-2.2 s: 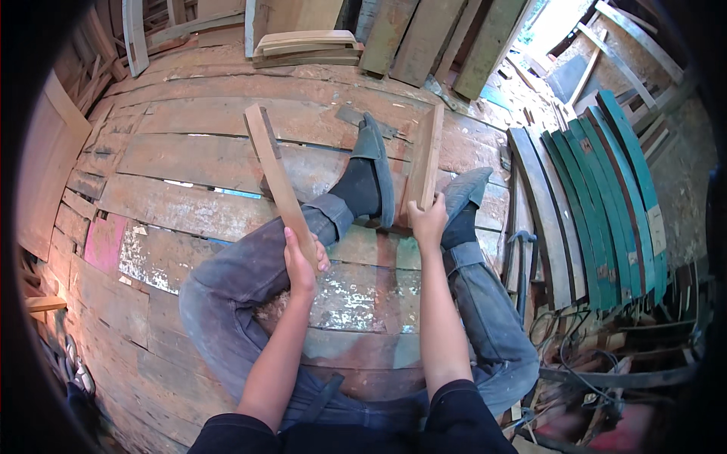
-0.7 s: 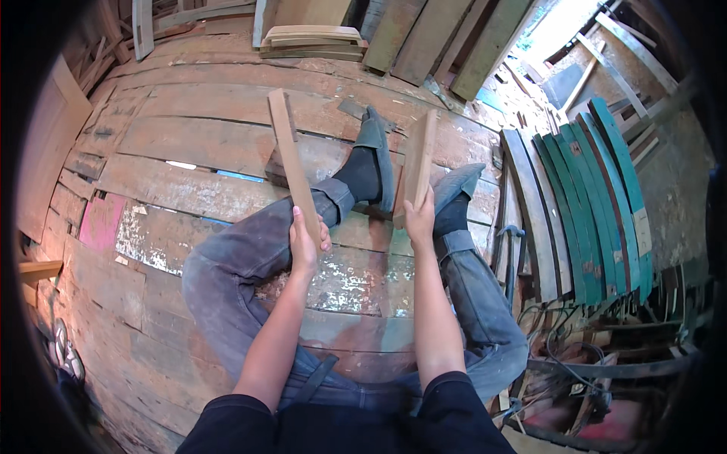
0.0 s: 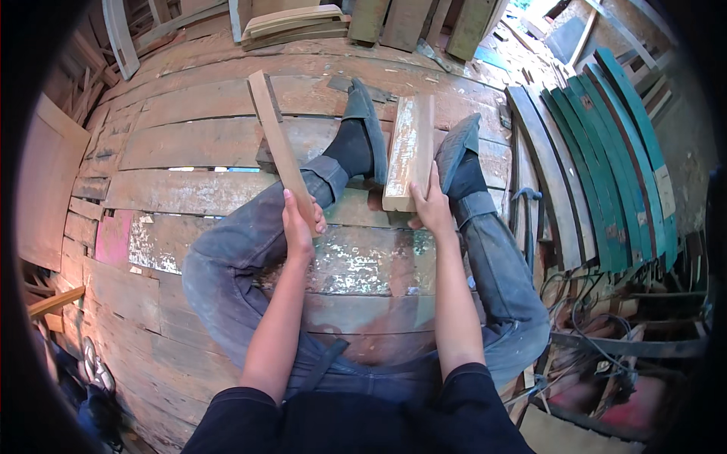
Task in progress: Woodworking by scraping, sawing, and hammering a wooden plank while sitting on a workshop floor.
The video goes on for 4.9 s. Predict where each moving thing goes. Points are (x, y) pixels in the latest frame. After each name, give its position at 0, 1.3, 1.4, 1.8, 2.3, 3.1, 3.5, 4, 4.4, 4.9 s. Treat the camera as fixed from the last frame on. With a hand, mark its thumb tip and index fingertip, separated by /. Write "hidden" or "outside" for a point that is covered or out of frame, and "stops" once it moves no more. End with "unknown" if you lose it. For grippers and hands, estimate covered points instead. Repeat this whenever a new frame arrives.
narrow wooden slat: (283, 152) (402, 190) (405, 183) (401, 220) (399, 198) (393, 202) (396, 191) (388, 221) (402, 177) (393, 234)
left hand: (283, 190)/(312, 201) (384, 218)/(396, 239) (388, 207)/(400, 231) (380, 262)/(388, 283) (389, 227)/(399, 244) (386, 233)/(393, 250) (391, 214)/(403, 224) (380, 253)/(385, 269) (398, 204)/(402, 217) (375, 272)/(383, 291)
right hand: (413, 187)/(437, 166) (392, 196)/(416, 167) (390, 196)/(414, 167) (417, 136)/(409, 155) (426, 97)/(417, 118) (420, 105)/(408, 115) (412, 100)/(405, 111) (418, 123)/(403, 138) (420, 91)/(412, 99) (412, 141)/(399, 165)

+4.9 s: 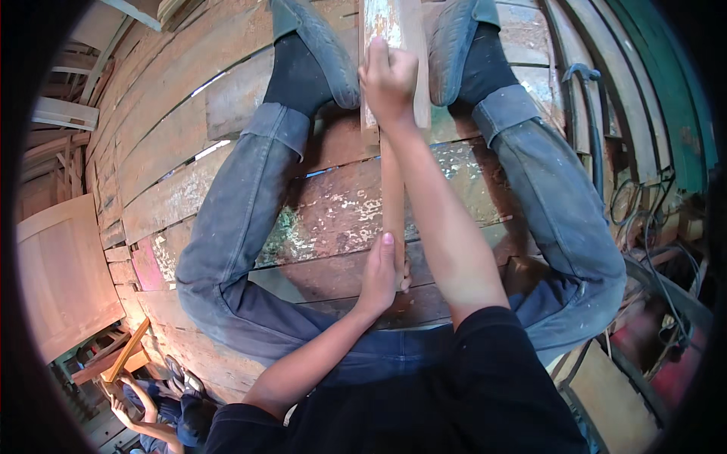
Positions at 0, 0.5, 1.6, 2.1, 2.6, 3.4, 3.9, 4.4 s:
narrow wooden slat: (392, 176) (388, 100) (380, 152) (392, 133) (395, 160) (380, 133) (399, 142) (395, 170)
left hand: (385, 229)/(403, 247) (383, 137)/(407, 150) (374, 194)/(395, 211) (390, 178)/(409, 200) (389, 210)/(406, 221) (380, 191)/(395, 210) (401, 172)/(419, 189) (397, 214)/(416, 225)
right hand: (376, 32)/(372, 72) outside (354, 19)/(354, 52) outside/(377, 27) (380, 30)/(379, 65) (377, 4)/(367, 42) outside (391, 24)/(395, 61)

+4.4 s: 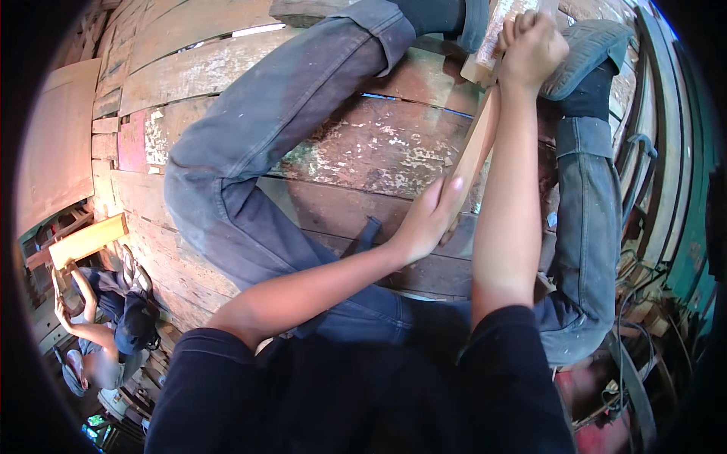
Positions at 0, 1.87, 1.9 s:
narrow wooden slat: (480, 134) (469, 127) (473, 118)
left hand: (459, 176)/(465, 195) (433, 188)/(438, 215) (432, 183)/(438, 211)
right hand: (546, 9)/(532, 39) (526, 4)/(496, 25) outside/(495, 17)

